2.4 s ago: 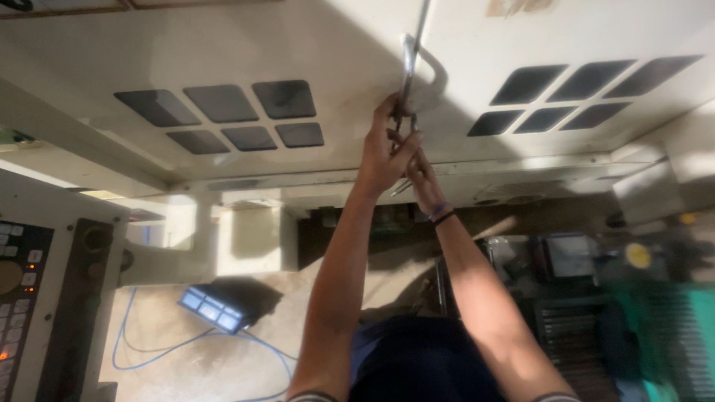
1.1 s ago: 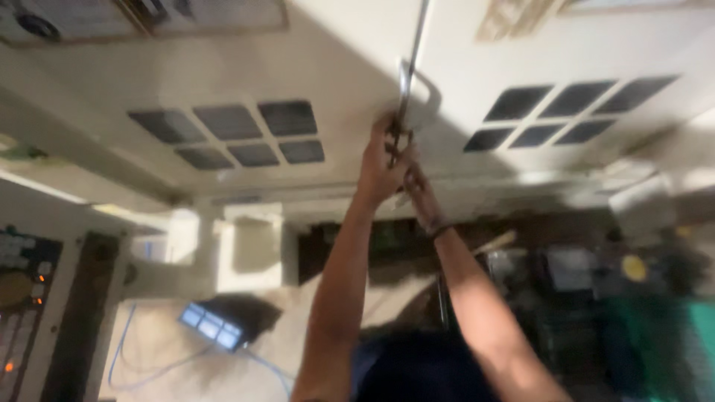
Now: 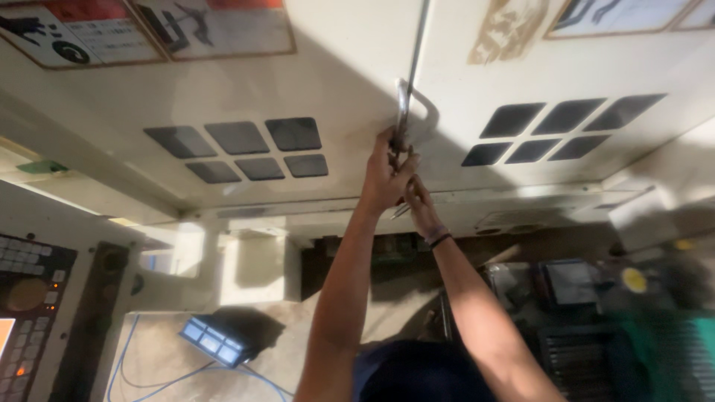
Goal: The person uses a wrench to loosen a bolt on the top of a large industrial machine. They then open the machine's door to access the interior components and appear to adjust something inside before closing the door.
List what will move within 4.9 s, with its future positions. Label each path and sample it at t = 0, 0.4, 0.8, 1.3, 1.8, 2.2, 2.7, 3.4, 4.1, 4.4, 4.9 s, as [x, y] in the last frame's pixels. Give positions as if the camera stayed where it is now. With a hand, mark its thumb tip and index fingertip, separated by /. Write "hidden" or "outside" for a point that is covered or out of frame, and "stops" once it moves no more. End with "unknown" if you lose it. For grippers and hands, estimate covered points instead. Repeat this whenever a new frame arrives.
cream sliding machine door with tape residue: [545, 104] [545, 104] [545, 104] [545, 104] [545, 104] [545, 104] [545, 104] [545, 104] [545, 104] [533, 95] [532, 92]
left hand: [416, 158]/[401, 130] [415, 155]/[401, 129] [418, 155]/[402, 128] [419, 155]/[401, 125] [417, 154]/[399, 122] [412, 152]/[394, 121] stops

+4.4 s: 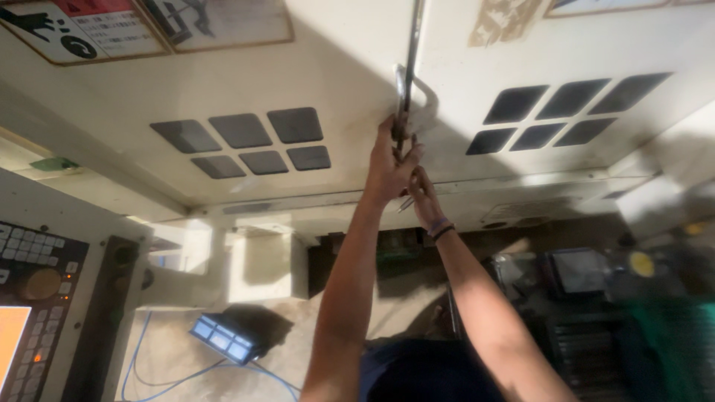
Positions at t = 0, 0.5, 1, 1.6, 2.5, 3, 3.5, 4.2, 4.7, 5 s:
right hand: [412, 175]/[404, 167] [413, 180]/[405, 164] [420, 170]/[410, 161] [406, 173]/[406, 153] [397, 185]/[405, 156] [414, 182]/[414, 163] [409, 186]/[410, 160] [407, 183]/[407, 158] [402, 177]/[404, 156] [405, 177]/[404, 156]

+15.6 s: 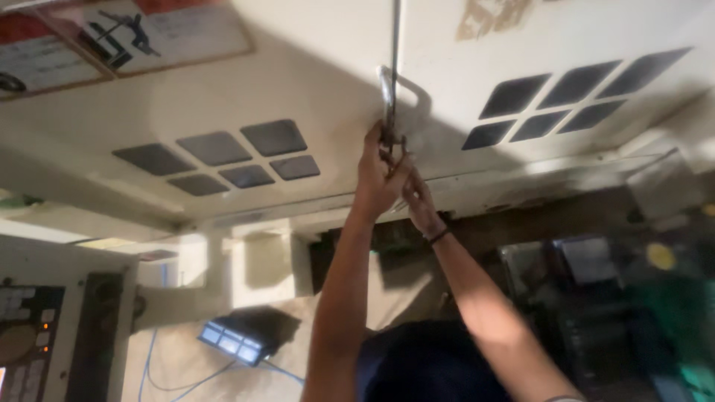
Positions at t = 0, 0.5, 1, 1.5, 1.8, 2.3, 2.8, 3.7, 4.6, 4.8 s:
cream sliding machine door with chrome handle: [225, 123] [225, 123] [225, 123] [227, 131] [224, 132] [216, 136] [213, 137] [220, 139] stops
cream sliding machine door with tape residue: [550, 77] [550, 77] [550, 77] [541, 92] [546, 91] [547, 91] [536, 95] [540, 101] stops
thin metal wrench: [403, 200] [403, 207] [398, 211] [401, 211] [403, 210] [405, 210] [396, 214] stops
right hand: [404, 187]/[400, 159] [402, 187]/[396, 163] [398, 188]/[397, 164] [400, 188]/[400, 166] [405, 188]/[400, 169] [397, 193]/[400, 167] [386, 198]/[387, 160] [392, 191]/[393, 165] stops

